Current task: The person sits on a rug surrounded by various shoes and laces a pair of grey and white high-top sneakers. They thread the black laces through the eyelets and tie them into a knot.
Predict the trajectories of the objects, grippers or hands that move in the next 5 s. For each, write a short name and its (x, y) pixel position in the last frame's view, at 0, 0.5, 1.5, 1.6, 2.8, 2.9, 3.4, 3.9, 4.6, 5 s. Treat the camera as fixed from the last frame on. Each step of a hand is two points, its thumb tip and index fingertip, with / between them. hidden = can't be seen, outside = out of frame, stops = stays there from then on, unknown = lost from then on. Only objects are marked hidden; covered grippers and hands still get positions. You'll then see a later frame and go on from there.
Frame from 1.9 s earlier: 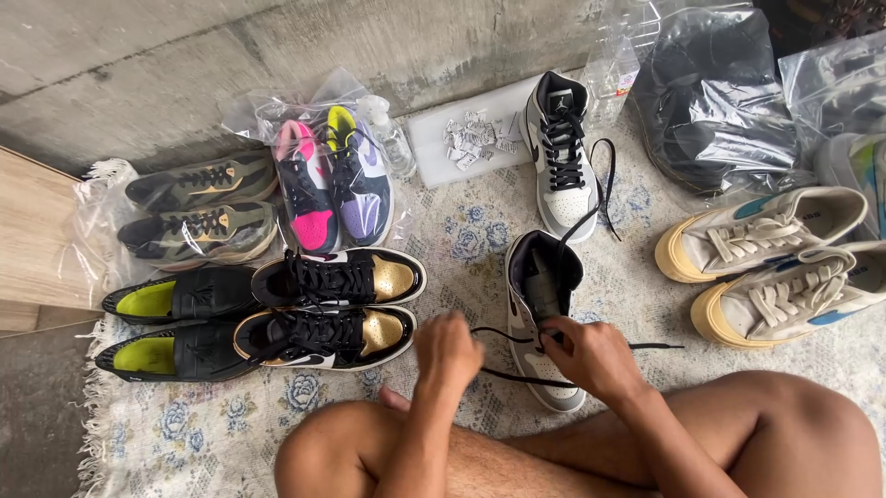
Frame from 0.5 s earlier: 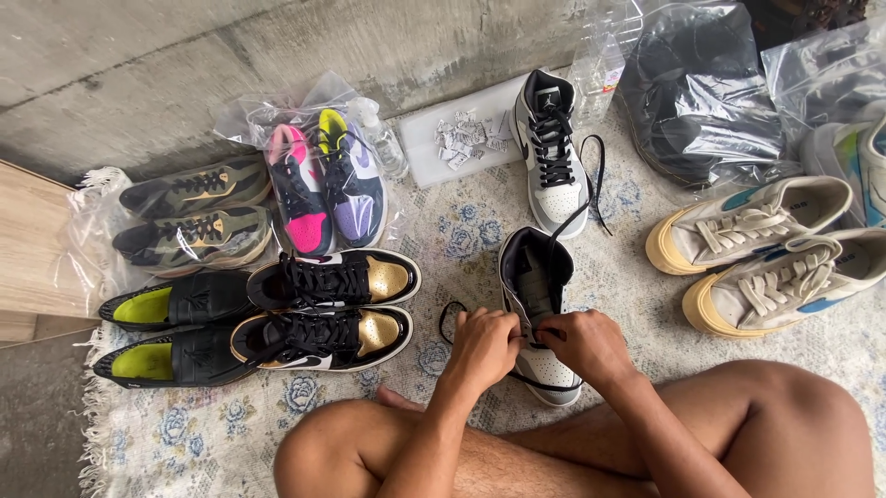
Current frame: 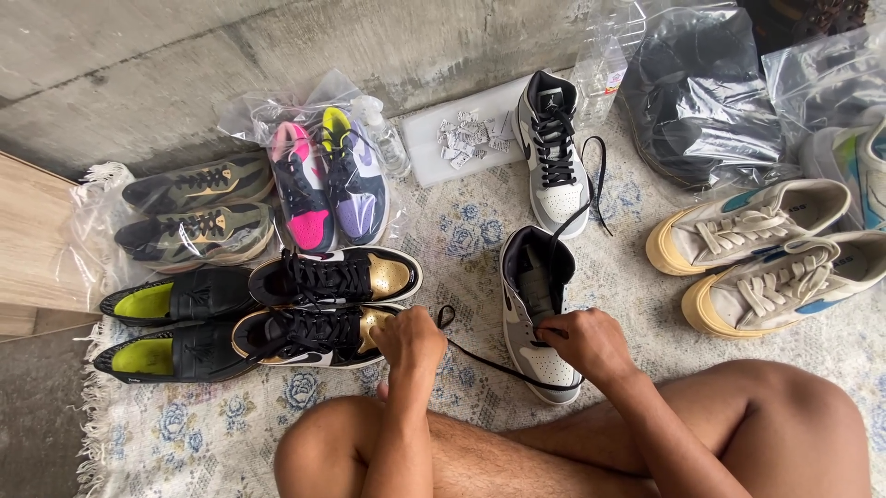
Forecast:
black shoelace: (501, 365) (550, 344) (557, 344) (554, 339) (541, 283) (542, 286) (544, 286) (545, 286) (549, 292) (546, 341)
left hand: (432, 334)/(426, 336) (531, 380)/(522, 381) (564, 358)/(536, 375) (554, 312)/(534, 333) (529, 338)/(535, 332) (532, 339)/(538, 336) (540, 338)/(542, 346) (545, 348)/(542, 340) (555, 328)/(541, 331) (485, 225)/(490, 234)
right hand: (545, 335)/(540, 328) (566, 368)/(594, 362) (584, 313)/(571, 319) (568, 327)/(555, 329) (556, 333)/(565, 330) (557, 332)/(563, 330) (553, 336)/(560, 335) (558, 337)/(559, 338) (558, 317)/(554, 328) (604, 216)/(583, 249)

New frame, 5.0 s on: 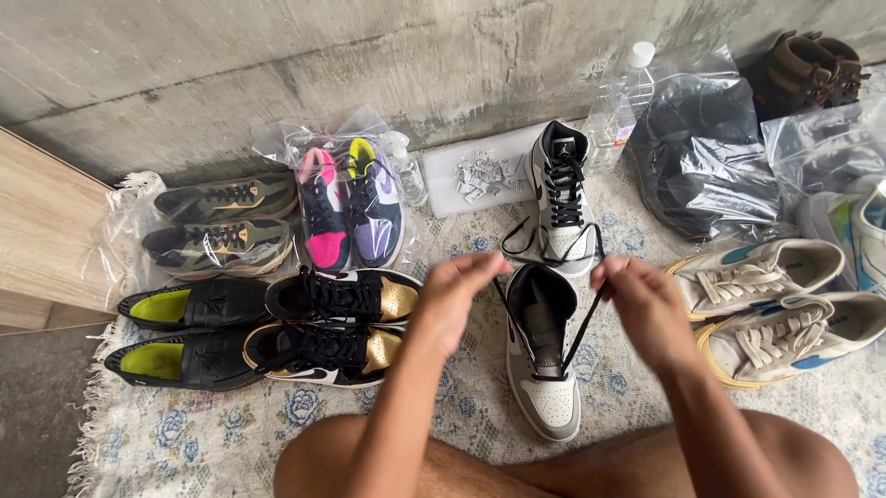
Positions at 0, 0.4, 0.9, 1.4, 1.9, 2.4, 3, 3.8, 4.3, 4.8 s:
black shoelace: (554, 373) (551, 370) (549, 374) (554, 377) (562, 379) (555, 384) (544, 379) (525, 358) (537, 369) (531, 372)
left hand: (503, 260)/(506, 268) (396, 155)/(399, 159) (492, 316)/(483, 327) (550, 387)/(547, 379) (569, 394)/(558, 391) (550, 427)/(520, 433) (476, 458)/(432, 459) (416, 292)/(413, 310) (549, 368)/(553, 368) (461, 375)/(449, 378)
right hand: (613, 260)/(592, 289) (687, 168)/(675, 185) (625, 300)/(625, 296) (551, 402)/(589, 406) (577, 400)/(587, 403) (544, 399)/(588, 405) (544, 399)/(588, 400) (553, 375)/(566, 386) (503, 472)/(485, 418) (601, 348)/(602, 355)

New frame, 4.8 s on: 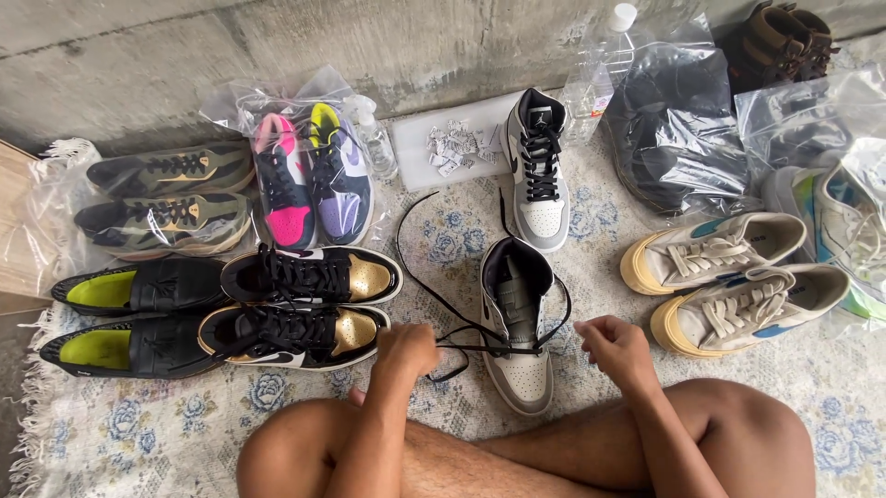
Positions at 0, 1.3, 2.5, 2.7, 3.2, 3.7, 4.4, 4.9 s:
black shoelace: (507, 349) (516, 315) (496, 330) (490, 331) (492, 334) (493, 336) (487, 331) (494, 334)
left hand: (436, 354)/(424, 357) (542, 345)/(524, 352) (427, 250)/(436, 250) (374, 236)/(382, 236) (257, 240)/(260, 235) (415, 266)/(413, 261) (539, 357)/(522, 371) (514, 360)/(521, 378)
right hand: (577, 323)/(578, 329) (511, 122)/(495, 123) (532, 352)/(529, 356) (532, 354)/(530, 360) (531, 355)/(529, 360) (523, 362)/(523, 365) (531, 239)/(522, 245) (529, 218)/(521, 204)

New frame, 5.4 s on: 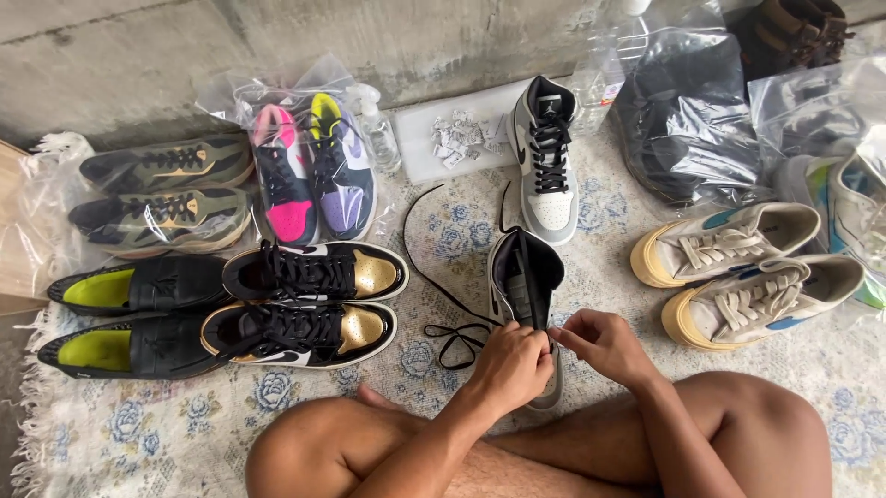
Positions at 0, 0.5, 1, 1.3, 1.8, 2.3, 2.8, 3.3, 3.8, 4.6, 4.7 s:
black shoelace: (515, 324) (522, 328) (533, 338) (536, 339) (512, 344) (489, 344) (505, 344) (504, 331) (512, 337) (544, 335) (539, 334)
left hand: (545, 353)/(541, 356) (551, 365)/(547, 372) (566, 438)/(553, 440) (510, 437)/(497, 442) (433, 343)/(423, 358) (173, 299)/(200, 346) (338, 264)/(330, 255) (545, 356)/(542, 350) (555, 382)/(544, 385) (480, 464)/(460, 461) (527, 447)/(516, 447)
right hand: (552, 334)/(565, 345) (545, 336)/(555, 336) (543, 334)/(568, 343) (541, 332)/(572, 346) (542, 369)/(539, 359) (558, 370)/(554, 359) (554, 371)/(554, 370) (571, 370)/(545, 373) (545, 324)/(560, 332) (542, 319)/(568, 336) (545, 326)/(565, 354)

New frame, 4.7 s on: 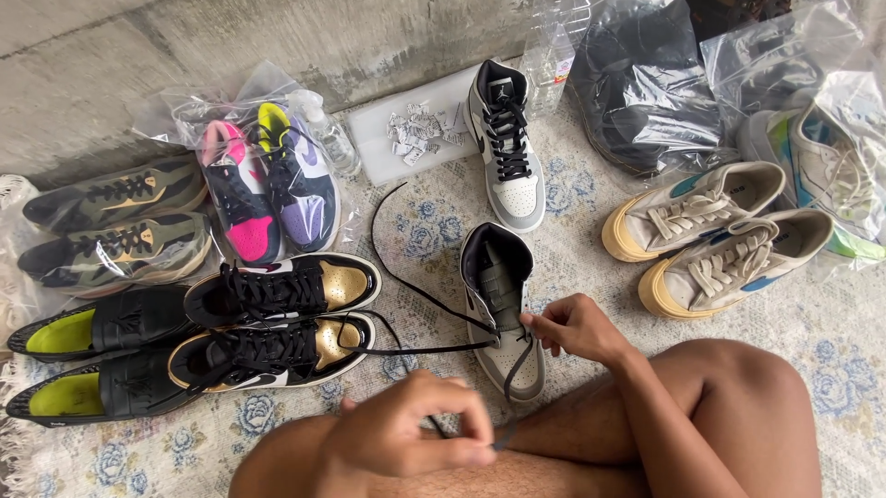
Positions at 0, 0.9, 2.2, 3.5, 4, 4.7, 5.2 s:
black shoelace: (498, 342) (495, 348) hidden (498, 339) (499, 345) (494, 348) (486, 364)
left hand: (492, 465)/(483, 464) (523, 361)/(501, 320) (436, 324)/(442, 327) (493, 353)/(491, 355) (424, 369)/(424, 372) (423, 365)/(423, 368) (408, 365)/(411, 350)
right hand: (521, 321)/(543, 348) (587, 335)/(584, 351) unknown

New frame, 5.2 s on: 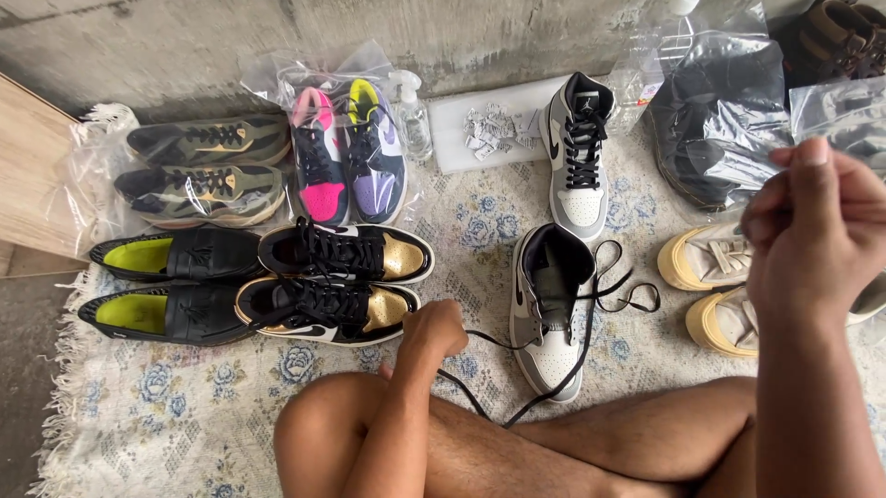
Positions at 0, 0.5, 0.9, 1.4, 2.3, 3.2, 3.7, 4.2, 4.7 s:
black shoelace: (537, 346) (551, 340) (553, 336) (547, 340) (545, 338) (547, 338) (538, 336) (545, 335) (555, 349)
left hand: (450, 340)/(453, 328) (450, 263)/(448, 275) (418, 243)/(418, 261) (465, 333)/(453, 315) (480, 335)/(468, 344) (531, 337)/(529, 329) (508, 334)/(502, 342) (476, 311)/(468, 318) (558, 367)/(544, 371)
right hand: (807, 152)/(769, 174) (622, 296)/(616, 307) (566, 345)/(560, 335) (561, 339)/(554, 327) (555, 349)/(556, 343) (553, 346)/(552, 327) (552, 345)/(551, 330) (553, 345)/(549, 332) (554, 337)/(554, 335)

